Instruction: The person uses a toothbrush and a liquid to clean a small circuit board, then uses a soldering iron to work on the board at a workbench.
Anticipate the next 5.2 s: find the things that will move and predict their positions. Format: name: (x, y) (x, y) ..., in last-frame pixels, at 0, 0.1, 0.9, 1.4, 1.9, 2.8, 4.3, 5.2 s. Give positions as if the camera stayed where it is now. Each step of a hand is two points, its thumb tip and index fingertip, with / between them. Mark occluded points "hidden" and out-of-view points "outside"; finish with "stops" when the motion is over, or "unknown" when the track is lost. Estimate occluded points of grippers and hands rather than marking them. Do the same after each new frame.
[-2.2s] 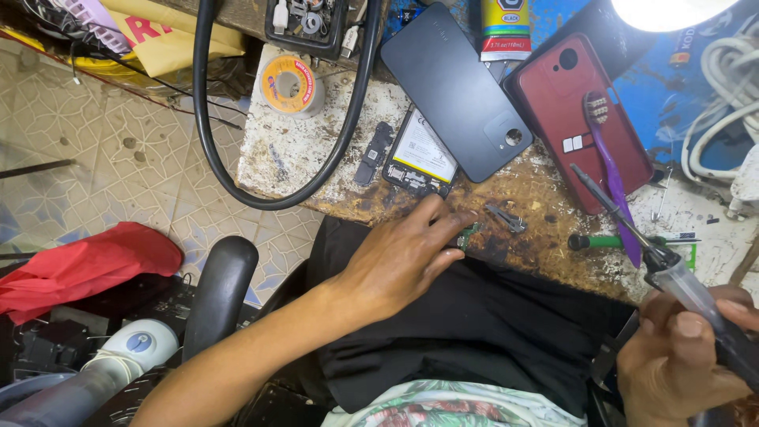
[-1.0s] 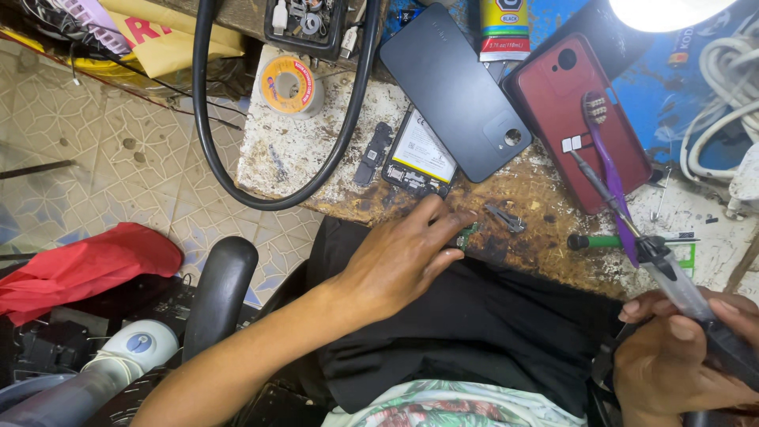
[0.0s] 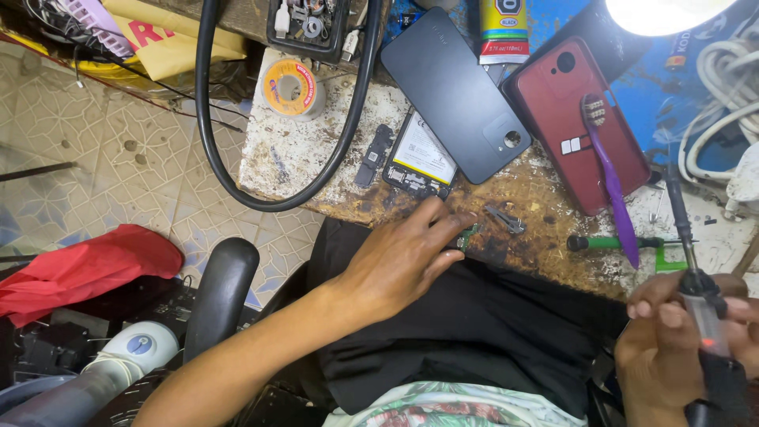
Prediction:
soldering iron with clear and black handle: (702, 302) (705, 316) (657, 321) (609, 313) (600, 303) (601, 267) (615, 304) (572, 302)
right hand: (670, 301)/(719, 308) (677, 310)/(711, 321) (629, 300)/(661, 299) (576, 303)/(638, 296) (579, 299)/(628, 299) (615, 302)/(652, 298) (706, 340)/(680, 339) (645, 349)/(651, 340)

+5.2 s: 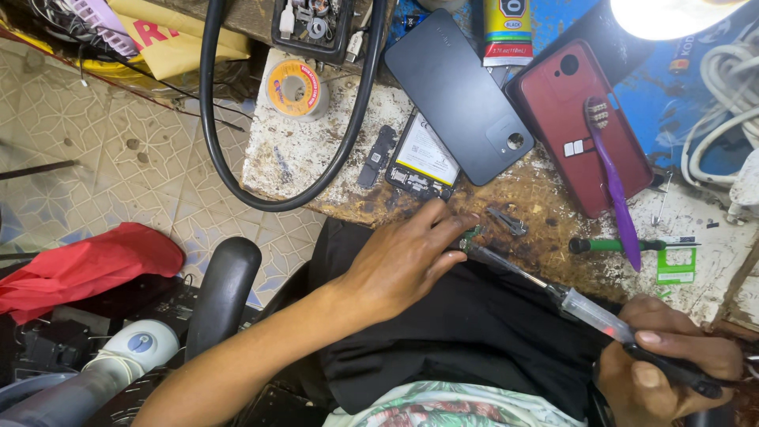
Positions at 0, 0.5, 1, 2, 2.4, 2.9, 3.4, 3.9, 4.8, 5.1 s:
right hand: (648, 351)/(653, 342) (639, 360)/(646, 347) (632, 364)/(641, 352) (626, 373)/(632, 354) (629, 369)/(634, 355) (634, 373)/(644, 359) stops

